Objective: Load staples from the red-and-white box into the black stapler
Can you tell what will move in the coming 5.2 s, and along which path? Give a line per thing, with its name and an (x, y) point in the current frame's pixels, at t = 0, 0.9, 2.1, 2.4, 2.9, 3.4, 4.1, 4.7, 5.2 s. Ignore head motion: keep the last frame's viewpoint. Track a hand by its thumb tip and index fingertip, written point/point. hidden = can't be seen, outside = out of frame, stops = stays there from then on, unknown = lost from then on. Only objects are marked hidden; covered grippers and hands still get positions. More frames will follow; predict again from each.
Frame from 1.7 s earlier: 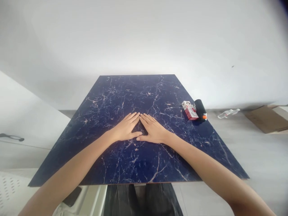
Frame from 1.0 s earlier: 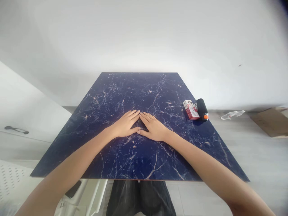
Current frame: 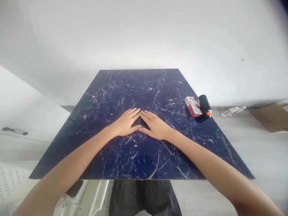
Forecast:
black stapler with orange button: (205, 106) (205, 106) (149, 104) (112, 115) (103, 113) (103, 113) (101, 112) (103, 112) (103, 111)
red-and-white staple box: (195, 110) (195, 110) (141, 110) (124, 113) (96, 117) (96, 118) (90, 115) hidden hidden
red-and-white staple box: (196, 115) (196, 115) (142, 116) (125, 118) (96, 122) (97, 122) hidden hidden hidden
small white box with a printed picture: (189, 101) (189, 101) (139, 101) (123, 103) (97, 107) (98, 107) (95, 106) stops
left hand: (142, 126)/(143, 112) (139, 122)/(142, 115) (127, 112)/(131, 110) (106, 101)/(112, 99) (97, 115)/(96, 110) (99, 117)/(98, 109) (98, 119)/(101, 117) (98, 121)/(102, 114) (104, 120)/(101, 117)
right hand: (139, 130)/(139, 114) (143, 123)/(141, 112) (144, 106)/(149, 107) (108, 112)/(112, 114) (109, 110)/(105, 100) (110, 111)/(105, 108) (111, 114)/(112, 110) (117, 109)/(114, 108) (121, 98)/(120, 97)

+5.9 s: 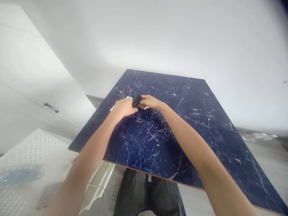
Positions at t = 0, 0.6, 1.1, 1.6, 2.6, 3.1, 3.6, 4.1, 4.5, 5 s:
black stapler with orange button: (136, 102) (133, 103) (130, 100) stops
red-and-white staple box: (112, 108) (122, 108) (121, 91) (143, 106) (139, 105) stops
red-and-white staple box: hidden (122, 112) (118, 107) stops
left hand: (137, 110)/(134, 108) (121, 109)/(121, 105) (123, 94)/(122, 90) (142, 108)/(144, 108) (148, 106)/(146, 101) (169, 133)/(171, 124) (167, 132)/(170, 121) unknown
right hand: (141, 103)/(137, 101) (138, 106)/(136, 105) (129, 115)/(126, 107) (163, 126)/(158, 124) (173, 132)/(165, 125) (167, 139)/(167, 120) (167, 135)/(168, 120) stops

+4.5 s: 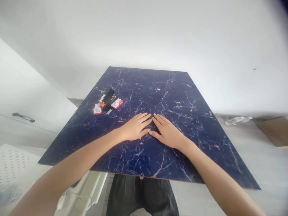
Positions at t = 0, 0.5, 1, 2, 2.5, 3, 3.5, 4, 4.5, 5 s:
black stapler with orange button: (108, 100) (108, 100) (108, 100) (136, 113) (147, 119) stops
red-and-white staple box: (117, 104) (117, 104) (124, 109) (144, 124) (151, 134) stops
red-and-white staple box: (98, 109) (98, 109) (98, 109) (121, 128) (122, 128) stops
small white box with a printed picture: (102, 98) (102, 98) (102, 98) (126, 107) (140, 111) stops
silver strip of staples: (109, 112) (109, 112) (117, 118) (130, 128) (131, 129) (133, 130) (138, 132) (149, 124) (159, 117) (160, 116)
right hand: (150, 132)/(151, 117) (150, 132)/(151, 117) (150, 133)/(151, 118) (155, 124)/(154, 114) (156, 124)/(157, 125) (156, 124)/(156, 122) (161, 122)/(164, 123) (151, 135)/(146, 133) (160, 117)/(159, 110) (162, 116)/(160, 109)

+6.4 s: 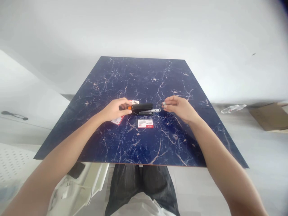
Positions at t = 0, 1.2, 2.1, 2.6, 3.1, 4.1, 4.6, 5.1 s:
silver strip of staples: (163, 104) (154, 109) (156, 111) stops
right hand: (163, 106)/(165, 102) (153, 112)/(154, 110) (157, 115)/(159, 113) (160, 107)/(158, 107) (159, 109)/(155, 109) (158, 111)/(155, 110) (160, 112)/(157, 106) (160, 112)/(163, 114)

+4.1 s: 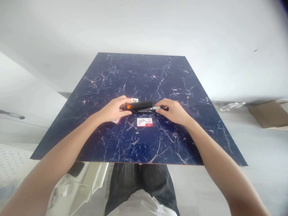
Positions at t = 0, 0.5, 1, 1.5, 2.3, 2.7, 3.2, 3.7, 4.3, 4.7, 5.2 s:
black stapler with orange button: (140, 107) (140, 107) (140, 107) (139, 106) (148, 107) stops
red-and-white staple box: (145, 122) (145, 122) (145, 122) (145, 122) (145, 122) (145, 122) (142, 133) (137, 114) (141, 121) stops
red-and-white staple box: (116, 120) (116, 120) hidden hidden (118, 116) (139, 122) (136, 134) (135, 112) (140, 114) stops
left hand: (131, 113)/(131, 106) (131, 113)/(132, 105) (132, 114)/(134, 106) (134, 115)/(137, 103) (115, 123)/(125, 109) (133, 129)/(144, 119) (134, 143)/(145, 133) (140, 124)/(140, 108) (142, 123)/(145, 107) (141, 120)/(144, 106) (129, 106)/(139, 100)
right hand: (158, 109)/(154, 108) (160, 110)/(157, 104) (159, 110)/(163, 113) (150, 115)/(150, 116) (153, 121)/(158, 116) (155, 123)/(158, 124) (153, 125)/(156, 124) (154, 116)/(156, 116) (152, 120)/(152, 111) (152, 120)/(153, 113) (152, 120)/(153, 113)

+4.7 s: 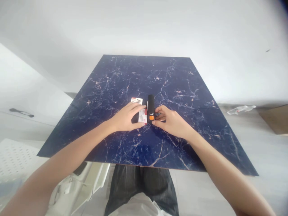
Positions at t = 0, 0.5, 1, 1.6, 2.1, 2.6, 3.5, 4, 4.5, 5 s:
black stapler with orange button: (151, 109) (151, 109) (151, 109) (151, 107) (151, 108) (188, 94) (223, 96) (217, 97) stops
red-and-white staple box: (169, 117) (206, 110) stops
red-and-white staple box: (143, 116) (143, 116) (143, 116) (143, 114) (143, 114) (181, 102) (195, 103) (206, 104) stops
small white box with a printed picture: (137, 101) (139, 102) (142, 103) (143, 102) (143, 102) (181, 93) (202, 93) stops
left hand: (143, 122)/(147, 108) (131, 107)/(142, 101) (141, 123)/(145, 106) (141, 125)/(146, 105) (142, 125)/(146, 106) (180, 112)/(185, 88) (189, 103)/(192, 92) (141, 100)/(143, 95) (146, 103)/(150, 92) (147, 103)/(150, 93)
right hand: (155, 122)/(155, 115) (154, 122)/(156, 116) (154, 122)/(156, 115) (150, 120)/(152, 106) (153, 122)/(152, 106) (187, 100)/(190, 93) (197, 90)/(204, 77) (145, 99)/(141, 94) (148, 102)/(143, 100) (149, 103)/(143, 99)

